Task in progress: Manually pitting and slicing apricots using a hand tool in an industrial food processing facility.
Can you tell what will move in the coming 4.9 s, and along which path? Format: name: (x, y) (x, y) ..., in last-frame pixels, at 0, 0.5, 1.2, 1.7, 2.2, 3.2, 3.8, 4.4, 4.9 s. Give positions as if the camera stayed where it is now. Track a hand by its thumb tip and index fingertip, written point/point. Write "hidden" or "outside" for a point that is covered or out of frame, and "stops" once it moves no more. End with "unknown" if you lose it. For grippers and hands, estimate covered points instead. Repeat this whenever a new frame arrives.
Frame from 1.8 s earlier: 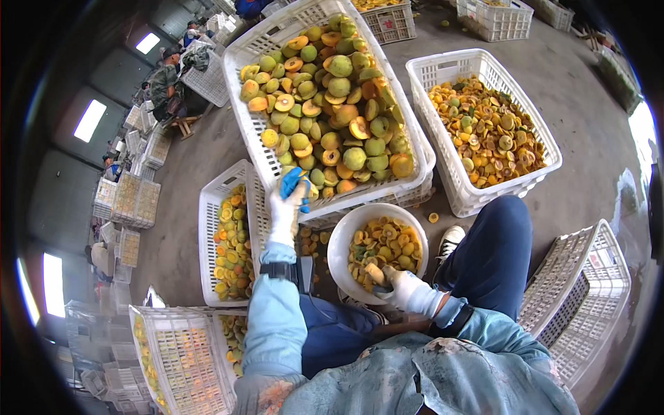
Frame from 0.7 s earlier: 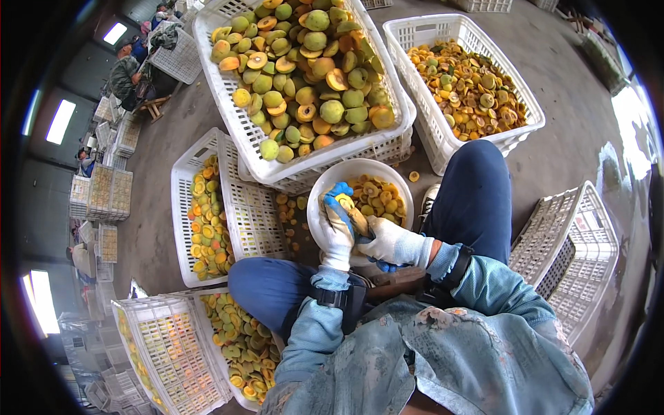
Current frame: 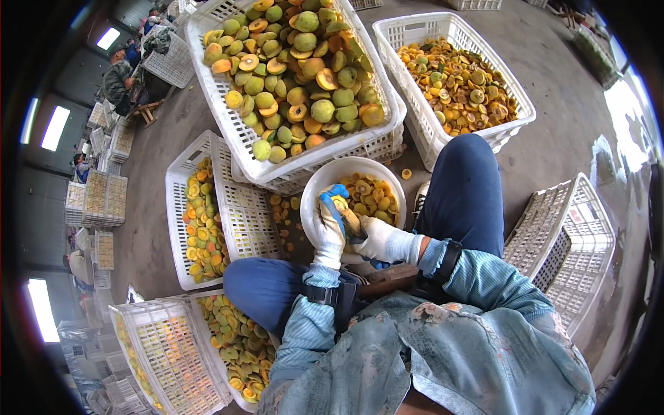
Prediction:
wooden-handled pitting tool: (352, 219) (352, 218) (358, 238) (363, 245) (360, 243) (365, 224) (359, 217) (350, 214) (349, 220)
yellow apricot half: (338, 203) (340, 202) (346, 223) (352, 229) (350, 224) hidden hidden hidden hidden
pale green apricot half: (261, 149) (261, 149) (261, 149) (261, 149) (261, 149) (262, 148) (276, 164) (333, 200) (332, 207)
left hand: (324, 197)/(337, 190) (326, 198)/(342, 187) (329, 194)/(352, 211) (340, 198)/(363, 223) (321, 201)/(353, 210) (272, 151)/(248, 134) (254, 162)/(272, 140) (305, 194)/(331, 182) (302, 196)/(326, 184)
right hand: (352, 245)/(358, 235) (355, 243)/(357, 236) (361, 240)/(354, 255) (366, 248)/(366, 261) (366, 265)/(363, 268) (362, 247)/(359, 238) (352, 238)/(351, 230) (347, 237)/(359, 224) (358, 241)/(363, 225)

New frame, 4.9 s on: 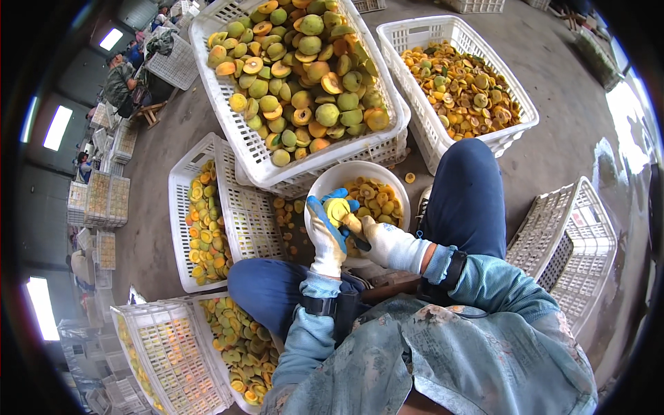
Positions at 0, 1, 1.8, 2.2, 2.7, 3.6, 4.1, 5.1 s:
wooden-handled pitting tool: (354, 224) (356, 224) (356, 226) (351, 229) (350, 234) (360, 233) (367, 248) (356, 247)
pale green apricot half: (337, 211) (329, 212) (340, 218) (334, 223) (332, 228) (345, 224) (358, 236) (340, 221)
left hand: (308, 200)/(331, 188) (303, 199)/(339, 197) (307, 201)/(352, 205) (308, 199)/(344, 211) (316, 199)/(346, 219) (331, 201)/(353, 206) (354, 201)/(366, 228) (307, 208)/(340, 195)
right hand: (363, 245)/(367, 229) (364, 243)/(369, 219) (364, 246)/(370, 227) (370, 241)/(370, 223) (362, 254)/(360, 237) (370, 253)/(373, 238) (376, 268)/(382, 254) (351, 270)/(361, 271)

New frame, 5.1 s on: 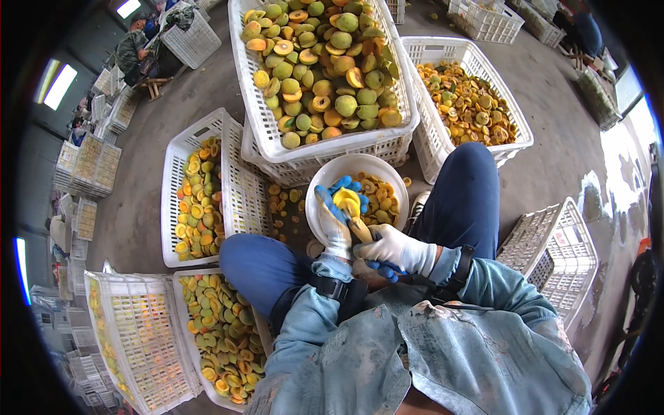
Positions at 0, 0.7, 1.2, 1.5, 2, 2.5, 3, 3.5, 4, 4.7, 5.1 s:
wooden-handled pitting tool: (360, 229) (370, 218) (378, 239) (370, 232) (374, 211) (386, 220) (365, 217) (365, 217) (362, 223) stops
pale green apricot half: (347, 202) (355, 203) (364, 237) (354, 227) (359, 198) (367, 205) hidden hidden hidden hidden hidden
pale yellow apricot half: hidden hidden (322, 118) (305, 180) (322, 205) (351, 213) (338, 205) (347, 209) stops
left hand: (315, 186)/(347, 180) (321, 119)/(304, 105) (310, 108)/(323, 101) (289, 167)/(317, 162) (314, 184)/(330, 185) (362, 213)/(358, 195) (312, 187)/(344, 187) (324, 187)/(349, 189) (323, 185)/(349, 190) (323, 184)/(354, 190) (317, 184)/(351, 188)
right hand: (353, 250)/(361, 254) (375, 232)/(384, 218) (388, 244)/(389, 234) (381, 238)/(382, 228) (379, 228)/(387, 211) (392, 229)/(393, 215) (366, 235)/(371, 223) (368, 239)/(377, 225) (362, 243)/(368, 235) (359, 251)/(357, 245) (367, 267)/(355, 258)

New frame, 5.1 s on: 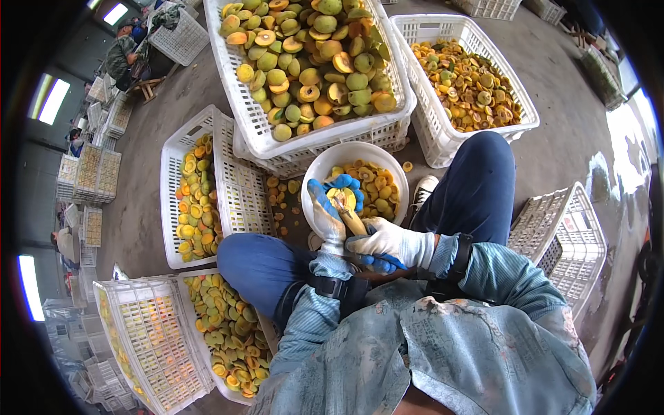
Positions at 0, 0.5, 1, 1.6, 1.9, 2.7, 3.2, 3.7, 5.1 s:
wooden-handled pitting tool: (354, 223) (350, 234) (359, 208) (361, 207) (361, 196) (348, 210) (353, 213) (356, 220) (362, 217)
pale yellow apricot half: (341, 200) (323, 206) hidden hidden hidden hidden hidden hidden hidden
yellow-green apricot half: hidden hidden hidden (305, 83) (301, 177) (334, 197) (335, 197) (341, 202) hidden
left hand: (308, 180)/(345, 182) (298, 197)/(323, 186) (237, 140)/(244, 133) (315, 88)/(298, 76) (278, 168)/(307, 159) (304, 183)/(343, 180) (311, 177)/(343, 180) (314, 180)/(352, 192) (299, 125)/(281, 116)
right hand: (364, 265)/(352, 255) (355, 256)/(345, 250) (372, 214)/(375, 210) (363, 227)/(372, 211) (359, 213)/(361, 199) (347, 237)/(356, 213) (357, 220)/(353, 233) (364, 241)/(354, 241) (358, 233)/(358, 234)

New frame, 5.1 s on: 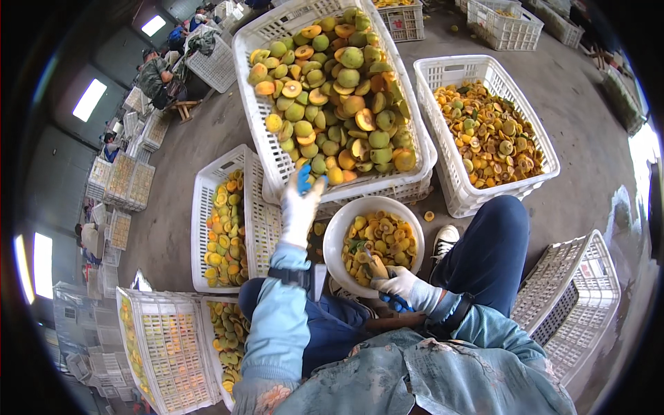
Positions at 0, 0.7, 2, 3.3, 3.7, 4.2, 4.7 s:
wooden-handled pitting tool: (378, 269) (364, 257) (365, 267) (379, 264) (376, 265) (400, 246) (407, 284)
yellow apricot half: (334, 175) (328, 228) (353, 249) hidden hidden hidden hidden
orange apricot half: (348, 175) (348, 175) (348, 175) (348, 175) (338, 177) (322, 180) hidden
left hand: (324, 180)/(308, 168) (304, 214)/(337, 205) (336, 227)/(363, 242) (270, 186)/(274, 176) (359, 174)/(337, 160) (309, 171)/(323, 164) (393, 265)/(352, 260)
right hand: (372, 284)/(373, 284) (359, 278)/(370, 262) (366, 281)/(365, 284) (373, 279)/(372, 279) (379, 272)/(368, 278) (392, 264)/(394, 266) (388, 272)/(385, 264)

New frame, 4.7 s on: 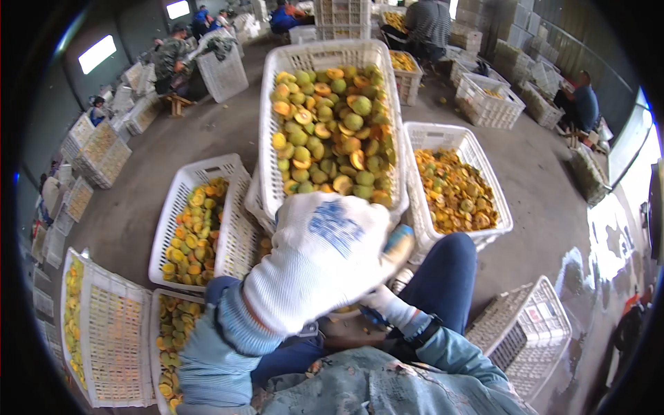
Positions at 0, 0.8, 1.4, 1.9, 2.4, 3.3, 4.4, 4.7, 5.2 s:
wooden-handled pitting tool: (368, 307) (349, 289) (347, 286) (345, 283) (341, 281) (341, 288) (341, 295) (343, 286) (343, 290)
orange apricot half: hidden hidden (368, 286) (314, 260) (331, 268) (335, 273) (335, 280) (307, 263) hidden
left hand: (399, 236)/(367, 233) (492, 332)/(484, 307) (393, 296)/(394, 272) (297, 243)/(325, 246) (313, 248)/(341, 259) (321, 255)/(341, 260) (317, 253)/(343, 270) (286, 247)/(313, 251) (301, 200)/(292, 186)
right hand: (352, 293)/(349, 288) (344, 302)/(343, 301) (339, 300)/(340, 297) (342, 298)/(346, 288) (342, 299)/(352, 287) (345, 296)/(335, 305) (341, 306)/(339, 315) (344, 301)/(340, 309) (341, 303)/(349, 297)

